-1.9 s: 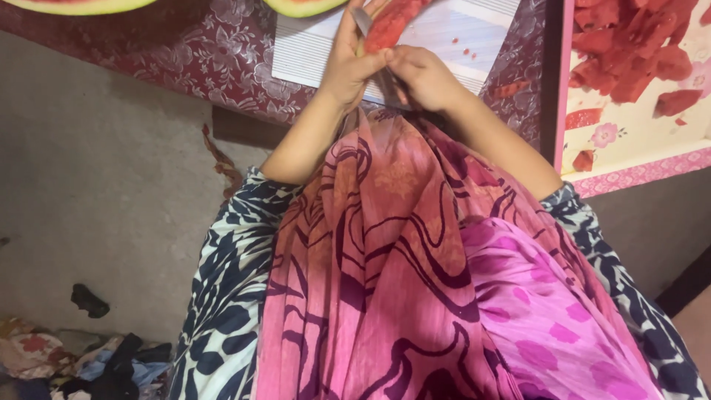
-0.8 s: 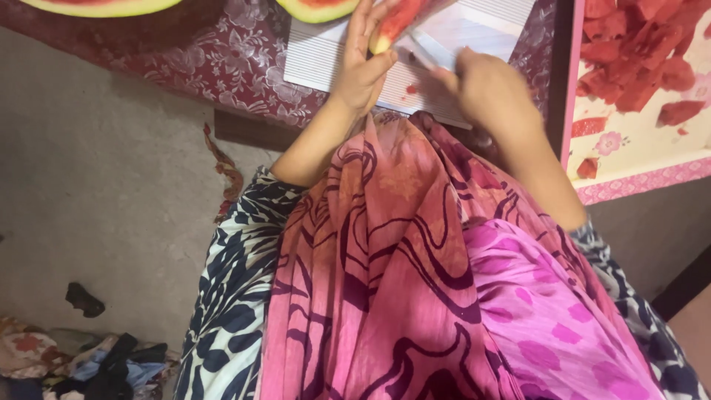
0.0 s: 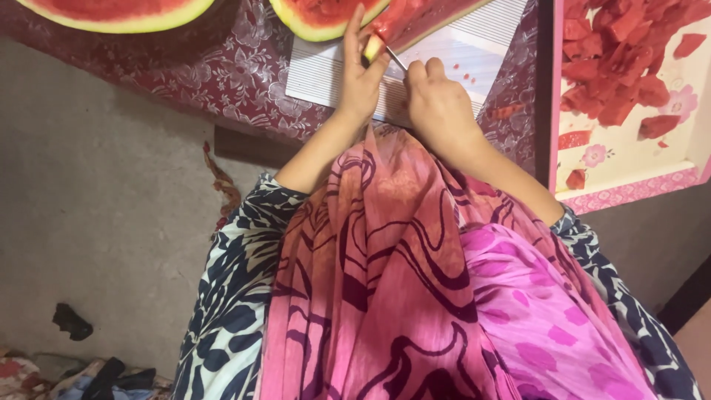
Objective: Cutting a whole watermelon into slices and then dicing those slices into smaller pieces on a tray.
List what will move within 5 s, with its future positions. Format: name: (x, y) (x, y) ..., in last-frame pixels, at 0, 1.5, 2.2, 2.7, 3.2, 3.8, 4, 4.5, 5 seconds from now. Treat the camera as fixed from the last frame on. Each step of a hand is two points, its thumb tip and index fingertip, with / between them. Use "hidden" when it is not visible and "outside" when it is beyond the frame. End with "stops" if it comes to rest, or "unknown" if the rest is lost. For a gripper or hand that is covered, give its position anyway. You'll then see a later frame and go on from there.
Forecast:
kitchen knife with dark handle: (398, 61) (455, 44) hidden hidden hidden hidden (452, 18) (468, 4) (463, 15)
long curved watermelon slice with rind: (422, 20) (413, 78) (412, 34) (412, 2) (318, 13) stops
slab of red watermelon flesh: hidden (395, 37) (392, 48) (404, 46) (400, 30) (407, 25) stops
left hand: (387, 55)/(364, 8) outside unknown
right hand: (417, 90)/(422, 77) (438, 82)/(462, 23) unknown

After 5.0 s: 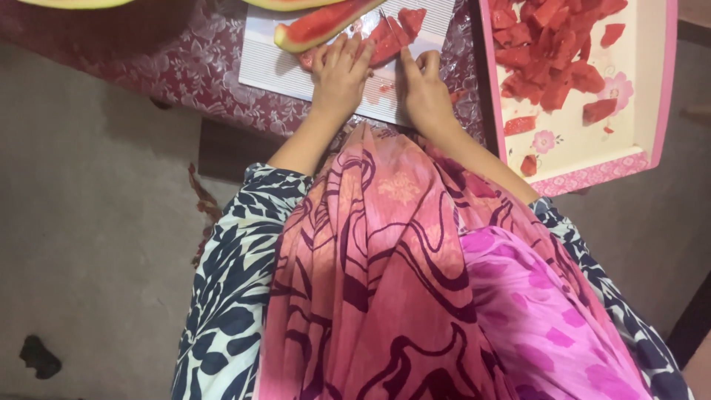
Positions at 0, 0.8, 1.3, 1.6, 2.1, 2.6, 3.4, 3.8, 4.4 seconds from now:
kitchen knife with dark handle: (393, 33) (358, 44) (336, 38) (336, 41) (322, 49) (313, 51) (312, 60) (307, 64) (300, 67)
left hand: (370, 72)/(370, 40) (350, 74)/(350, 44) (304, 73)/(308, 51) (302, 74)/(307, 51) (304, 77)/(308, 53) (304, 76)/(306, 54) (279, 81)/(281, 61) (292, 82)/(294, 61) (293, 83)/(282, 54)
right hand: (407, 81)/(405, 49) (371, 93)/(371, 58) (346, 89)/(349, 53) (341, 91)/(343, 57) (334, 103)/(332, 63) (327, 104)/(323, 66) (328, 115)/(321, 74) (326, 117)/(319, 78) (326, 119)/(316, 80)

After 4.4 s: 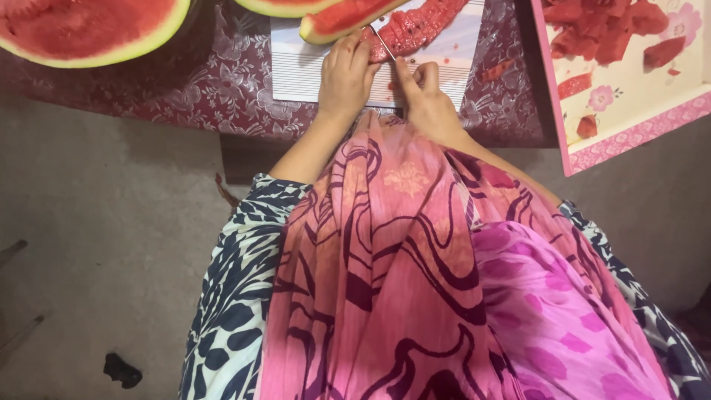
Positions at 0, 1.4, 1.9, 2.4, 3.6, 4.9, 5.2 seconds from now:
kitchen knife with dark handle: (384, 46) (498, 8) (472, 22) (443, 53) (480, 8) outside outside
slab of red watermelon flesh: (416, 28) (433, 13) (431, 14) (426, 17) outside outside outside
left hand: (377, 65)/(367, 35) (410, 49)/(390, 11) (428, 48)/outside (432, 45)/outside outside outside (409, 12)/outside
right hand: (413, 98)/(402, 57) (503, 29)/outside (487, 53)/(488, 26) (444, 69)/(451, 46) (468, 53)/(486, 21) (553, 14)/outside (514, 6)/outside

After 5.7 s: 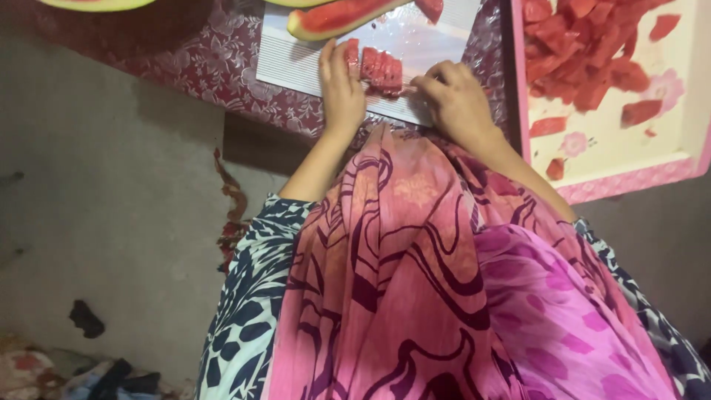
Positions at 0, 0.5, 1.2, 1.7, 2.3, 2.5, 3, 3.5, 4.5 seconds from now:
kitchen knife with dark handle: (402, 88) (400, 84) (380, 103) (376, 104) (416, 98) (440, 98) (460, 58) (439, 9) (379, 55)
bunch of diced watermelon pieces: (375, 69) (351, 66) (365, 65) (368, 59) (421, 27) (446, 29) (443, 57) (448, 21) hidden
triangular watermelon chunk: (430, 9) (430, 9) (430, 9) (430, 9) (430, 9) (430, 9) (430, 9) (430, 9) (375, 17)
small oblong watermelon chunk: hidden hidden (398, 65) (408, 61) (408, 61) (408, 61) (408, 61) (408, 61) (369, 53)
left hand: (353, 67)/(345, 42) (352, 64)/(343, 35) (337, 36)/(353, 26) (323, 28)/(349, 21) outside outside (427, 31)/(445, 13) (362, 15)/outside (346, 27)/(365, 6)
right hand: (425, 96)/(417, 83) (401, 109)/(412, 94) (384, 89)/(395, 82) (382, 89)/(391, 66) (424, 71)/(437, 46) (447, 72)/(456, 48) (448, 84)/(462, 66) (442, 44)/(451, 21) (380, 72)/(386, 53)

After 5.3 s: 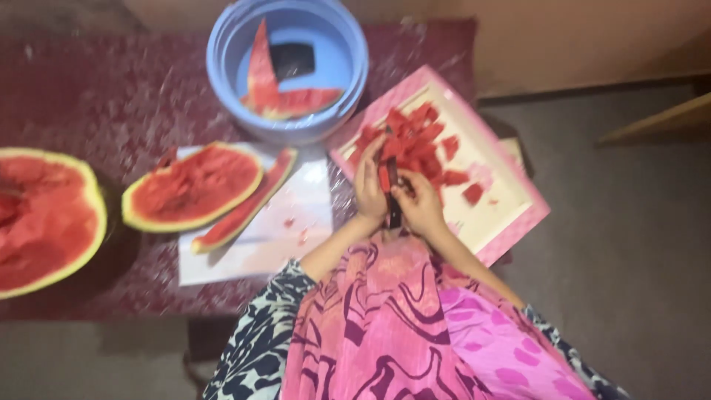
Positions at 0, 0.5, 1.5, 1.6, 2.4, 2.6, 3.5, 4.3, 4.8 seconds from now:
kitchen knife with dark handle: (393, 183) (429, 155) (338, 184) (337, 181) (342, 181) (339, 181) (332, 185) (321, 192) (281, 189)
long curved watermelon slice with rind: (250, 207) (250, 207) (277, 201) (275, 193) (288, 185) (293, 183) (305, 175) (304, 177) (298, 178)
triangular watermelon chunk: (390, 150) (414, 146) hidden hidden hidden hidden hidden hidden hidden
small oblong watermelon chunk: (384, 178) (418, 174) hidden hidden hidden hidden hidden hidden hidden
left hand: (367, 161)/(382, 141) (407, 155)/(411, 143) (257, 213)/(240, 208) (264, 208)/(245, 203) (274, 211)/(268, 204) (274, 210)/(269, 206) (281, 207)/(273, 200) (287, 206)/(280, 201) (289, 205)/(278, 201)
right hand: (393, 189)/(396, 172) (427, 177)/(432, 163) (347, 187)/(344, 176) (347, 185)/(345, 174) (343, 184)/(352, 181) (338, 185)/(345, 181) (332, 188)/(339, 191) (308, 195)/(325, 194) (292, 204)/(308, 208)

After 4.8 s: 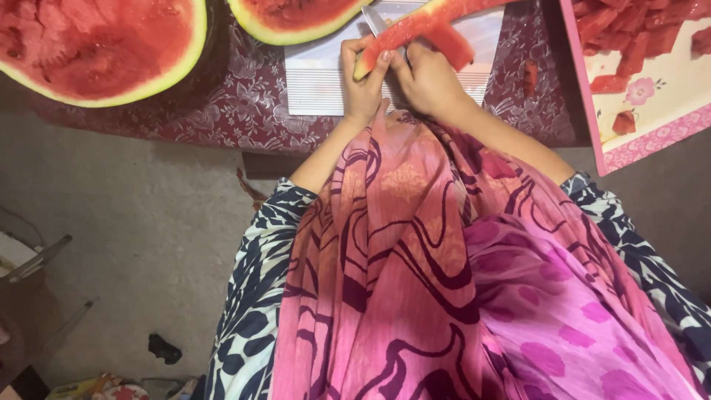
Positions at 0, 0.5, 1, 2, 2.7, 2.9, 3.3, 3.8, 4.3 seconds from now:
kitchen knife with dark handle: (378, 24) (414, 33) (431, 41) (425, 51) (410, 39) (398, 41) (408, 35) outside (537, 5)
long curved watermelon slice with rind: (435, 13) (392, 27) (322, 26) (323, 52) stops
thin strip of watermelon flesh: (450, 47) (433, 53) (417, 59) (414, 46) (406, 66) (391, 62) (399, 53) (536, 29) (508, 52)
left hand: (387, 54)/(371, 44) (372, 49)/(362, 32) (310, 48)/(293, 34) (397, 69)/(390, 41) (414, 68)/(405, 48) (396, 60)/(391, 46) (401, 54)/(401, 33) (539, 27)/(550, 9) (502, 27)/(509, 14)
right hand: (392, 53)/(411, 62) (412, 62)/(438, 53) (434, 74)/(447, 43) (431, 78)/(450, 63) (416, 79)/(430, 48) (406, 82)/(421, 45) (414, 70)/(429, 49) (552, 35)/(578, 5) (525, 39)/(550, 14)

